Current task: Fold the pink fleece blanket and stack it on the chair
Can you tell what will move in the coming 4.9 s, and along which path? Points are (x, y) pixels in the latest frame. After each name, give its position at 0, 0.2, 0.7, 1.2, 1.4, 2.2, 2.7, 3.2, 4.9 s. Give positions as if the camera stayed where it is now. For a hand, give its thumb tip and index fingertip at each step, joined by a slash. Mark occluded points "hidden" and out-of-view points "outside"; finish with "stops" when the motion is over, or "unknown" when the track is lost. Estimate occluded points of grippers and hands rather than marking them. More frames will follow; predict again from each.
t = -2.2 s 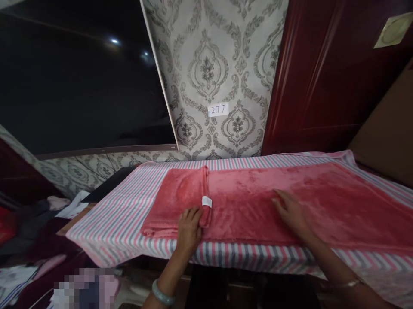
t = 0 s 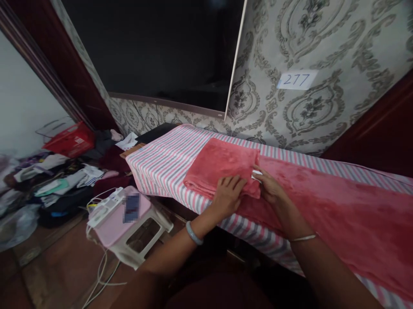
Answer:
pink fleece blanket: (303, 202) (304, 203) (307, 203) (314, 202) (307, 199) (282, 176) (274, 177) (287, 188) (289, 188)
left hand: (240, 195)/(245, 180) (212, 187)/(217, 172) (181, 183)/(185, 168) (182, 180)/(184, 169) (178, 179)/(181, 167) (183, 182)/(181, 171) (177, 183)/(179, 174) (207, 175)/(208, 162) unknown
right hand: (250, 175)/(248, 166) (249, 169)/(247, 162) (247, 182)/(246, 172) (251, 155)/(256, 148) (250, 156)/(253, 146) (213, 140)/(215, 143) (210, 139)/(209, 142) (229, 151)/(234, 144) (337, 210)/(317, 199)

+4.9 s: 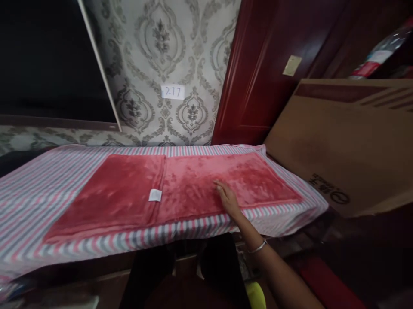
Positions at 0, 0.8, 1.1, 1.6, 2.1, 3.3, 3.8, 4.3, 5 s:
pink fleece blanket: (190, 187) (190, 187) (190, 187) (190, 187) (185, 178) (168, 185) (163, 187) stops
right hand: (216, 185)/(210, 183) (241, 195)/(233, 192) (258, 190)/(247, 187) (242, 178)/(231, 178) (290, 186)/(293, 183) (224, 200)/(219, 191) (215, 204)/(205, 192) (207, 211)/(195, 199) (191, 216)/(187, 206)

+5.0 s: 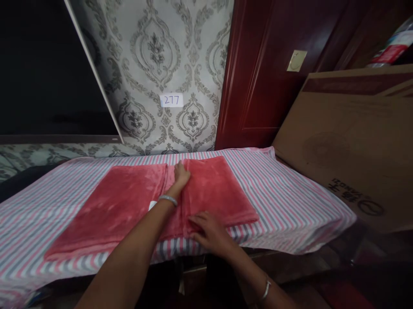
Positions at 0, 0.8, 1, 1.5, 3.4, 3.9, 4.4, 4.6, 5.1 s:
left hand: (193, 170)/(184, 159) (202, 179)/(199, 170) (201, 168)/(199, 159) (199, 171)/(190, 164) unknown
right hand: (192, 230)/(188, 219) (222, 179)/(219, 174) (214, 163)/(212, 157) (212, 169)/(215, 165) (217, 193)/(217, 183) stops

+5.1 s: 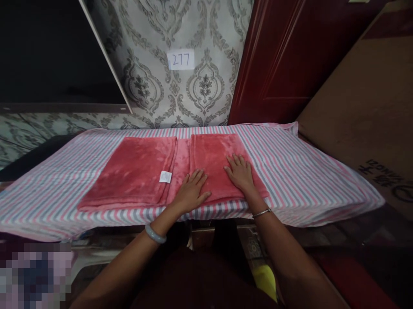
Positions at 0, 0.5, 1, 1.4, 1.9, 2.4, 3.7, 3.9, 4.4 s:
left hand: (210, 193)/(208, 176) (196, 178)/(194, 163) (198, 165)/(197, 150) (210, 165)/(203, 153) (204, 142)/(202, 135) (204, 144)/(197, 138) (186, 194)/(189, 179) (166, 194)/(163, 181) (162, 185)/(166, 185)
right hand: (226, 166)/(227, 157) (227, 164)/(227, 156) (229, 157)/(228, 150) (224, 157)/(225, 149) (223, 135)/(223, 132) (217, 142)/(219, 138) (211, 183)/(209, 172) (199, 193)/(195, 182) (201, 192)/(196, 182)

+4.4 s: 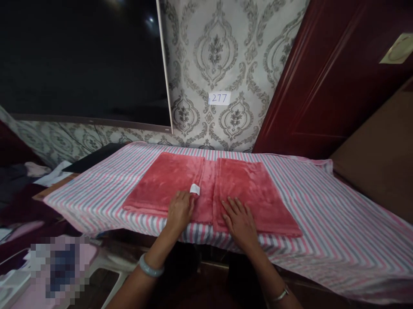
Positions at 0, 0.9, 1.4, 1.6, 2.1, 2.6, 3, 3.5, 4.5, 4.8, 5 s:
left hand: (192, 198)/(194, 199) (202, 181)/(198, 170) (195, 172)/(195, 167) (196, 188)/(195, 178) (198, 202)/(194, 194) (189, 193)/(189, 181) (189, 196)/(191, 198) (202, 208)/(194, 192) (198, 217)/(197, 199) stops
right hand: (227, 214)/(222, 201) (226, 215)/(221, 202) (227, 214)/(222, 202) (227, 214)/(222, 202) (227, 214)/(223, 202) (228, 215)/(222, 202) (228, 215)/(222, 203) (226, 215)/(221, 203) (194, 170)/(198, 162) (194, 169)/(198, 162) (191, 172)/(194, 163)

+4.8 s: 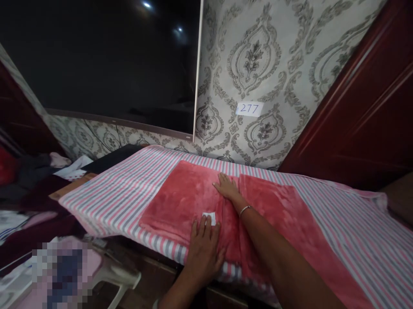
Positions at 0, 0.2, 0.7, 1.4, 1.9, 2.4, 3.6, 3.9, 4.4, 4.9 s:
pink fleece blanket: (230, 215) (230, 215) (230, 215) (229, 209) (235, 212) (253, 221) (270, 215) (269, 215) (268, 213) (275, 217)
left hand: (219, 245)/(220, 224) (220, 245)/(220, 223) (215, 242)/(216, 220) (156, 205)/(147, 198) (177, 199)/(169, 181) (231, 222)/(237, 203) (243, 214)/(234, 202) (243, 214)/(238, 204) (247, 216)/(238, 203) (262, 225)/(242, 200)
right hand: (215, 183)/(219, 175) (211, 186)/(215, 175) (211, 200)/(213, 187) (200, 227)/(204, 207) (204, 204)/(205, 194) unknown

